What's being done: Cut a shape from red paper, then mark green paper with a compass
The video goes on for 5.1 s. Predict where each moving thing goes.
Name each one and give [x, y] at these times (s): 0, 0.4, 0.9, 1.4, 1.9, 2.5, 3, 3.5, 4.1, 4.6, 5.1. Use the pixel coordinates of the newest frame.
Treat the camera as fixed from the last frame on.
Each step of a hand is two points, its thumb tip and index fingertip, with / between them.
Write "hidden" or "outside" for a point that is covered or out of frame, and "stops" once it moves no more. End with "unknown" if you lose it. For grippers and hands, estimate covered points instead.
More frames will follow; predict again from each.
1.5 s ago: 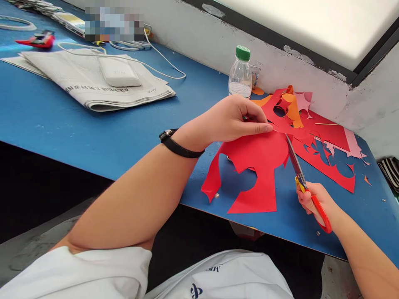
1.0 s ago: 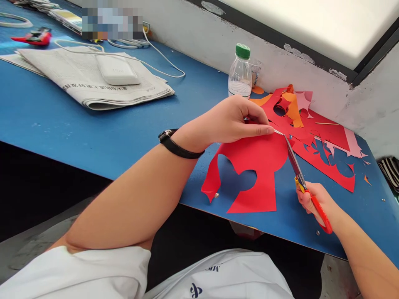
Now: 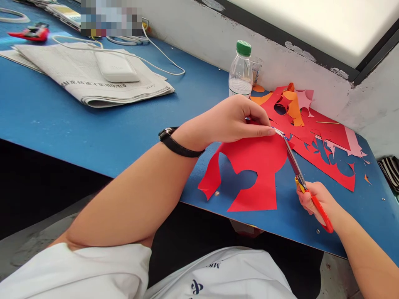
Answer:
red-handled scissors: [302, 183] [302, 183] [301, 183] [300, 183] [300, 183] [313, 172] [302, 176] stops
red paper sheet with heart cutout: [254, 161] [254, 161] [253, 160] [252, 160] [252, 160] [281, 168] [300, 164] [292, 157] [288, 155] [283, 154] [279, 150]
left hand: [274, 132]/[266, 137] [274, 132]/[266, 137] [272, 131]/[264, 136] [272, 129]/[265, 135] [273, 127]/[266, 131] [289, 169]/[279, 173] [281, 125]/[286, 144] [280, 131]/[284, 137] [289, 141]/[282, 141] [292, 141]/[285, 141] [292, 145]/[292, 137]
right hand: [300, 193]/[305, 203] [299, 193]/[305, 203] [299, 194]/[306, 205] [300, 192]/[306, 205] [298, 194]/[305, 205] [311, 174]/[306, 190] [300, 183]/[295, 191] [301, 188]/[300, 198] [297, 187]/[298, 198] [298, 186]/[296, 197] [299, 184]/[293, 195]

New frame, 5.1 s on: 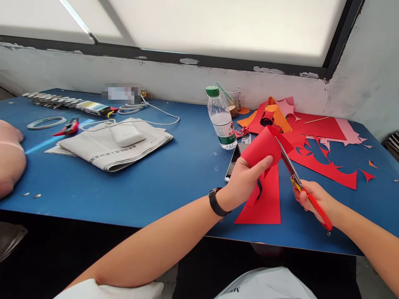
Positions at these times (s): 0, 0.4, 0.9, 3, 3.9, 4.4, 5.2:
red paper sheet with heart cutout: [264, 162] [265, 161] [265, 161] [257, 157] [256, 157] [256, 157] [254, 154]
left hand: [273, 155]/[275, 146] [276, 158]/[279, 152] [278, 160]/[280, 153] [274, 160]/[270, 170] unknown
right hand: [295, 188]/[298, 199] [301, 188]/[298, 198] [304, 189]/[300, 198] [302, 189]/[303, 199] [302, 189]/[304, 199] stops

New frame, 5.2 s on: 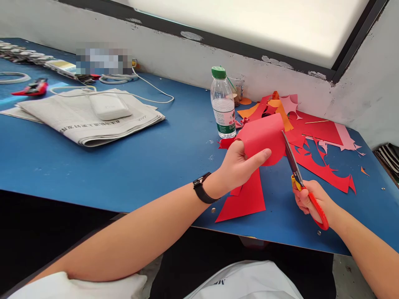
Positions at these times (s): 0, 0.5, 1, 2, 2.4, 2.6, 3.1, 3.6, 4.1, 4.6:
right hand: [299, 190]/[301, 200] [300, 191]/[299, 200] [298, 192]/[299, 201] [300, 192]/[301, 201] [300, 192]/[301, 201] [299, 190]/[300, 200] [298, 189]/[300, 200] [296, 190]/[299, 200] [293, 189]/[298, 200] [286, 191]/[298, 200]

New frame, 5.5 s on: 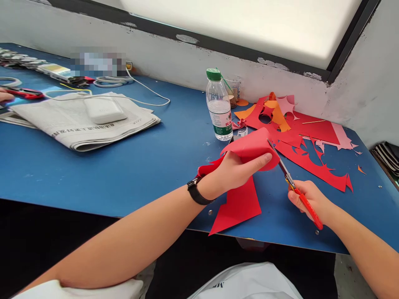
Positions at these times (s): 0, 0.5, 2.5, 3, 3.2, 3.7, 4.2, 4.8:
right hand: [284, 191]/[296, 201] [281, 193]/[297, 200] [277, 199]/[297, 199] [277, 199]/[298, 199] [277, 199]/[298, 199] [276, 200]/[298, 199] [283, 191]/[295, 200] [296, 189]/[293, 200]

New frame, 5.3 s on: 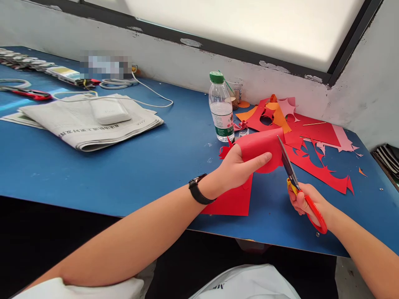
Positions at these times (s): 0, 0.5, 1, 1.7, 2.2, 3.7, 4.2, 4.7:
left hand: [274, 156]/[277, 146] [276, 159]/[279, 146] [277, 162]/[276, 153] [276, 161]/[273, 161] [274, 161]/[272, 156] [273, 156]/[265, 158] [272, 154]/[263, 158] [272, 154]/[260, 160]
right hand: [296, 193]/[294, 202] [299, 191]/[292, 202] [295, 192]/[295, 202] [299, 193]/[299, 203] stops

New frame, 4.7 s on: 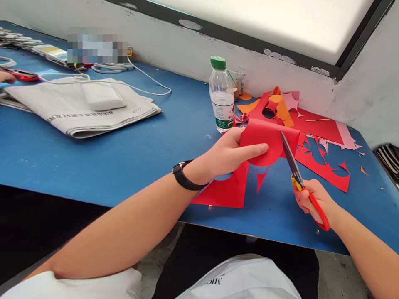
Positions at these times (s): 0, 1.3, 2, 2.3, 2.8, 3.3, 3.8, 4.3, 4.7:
red paper sheet with heart cutout: [262, 142] [264, 141] [265, 146] [265, 148] [265, 150] [266, 151] stops
left hand: [277, 149]/[263, 155] [274, 146]/[262, 154] [276, 157]/[263, 160] [275, 159]/[264, 160] [275, 160]/[263, 162] [277, 160]/[261, 164] [276, 162]/[263, 164] [277, 166]/[265, 166] [278, 167]/[269, 167]
right hand: [300, 190]/[302, 201] [300, 189]/[301, 201] [301, 194]/[297, 202] [301, 192]/[295, 200] [299, 192]/[295, 202] [303, 192]/[294, 201] [303, 193]/[295, 204] stops

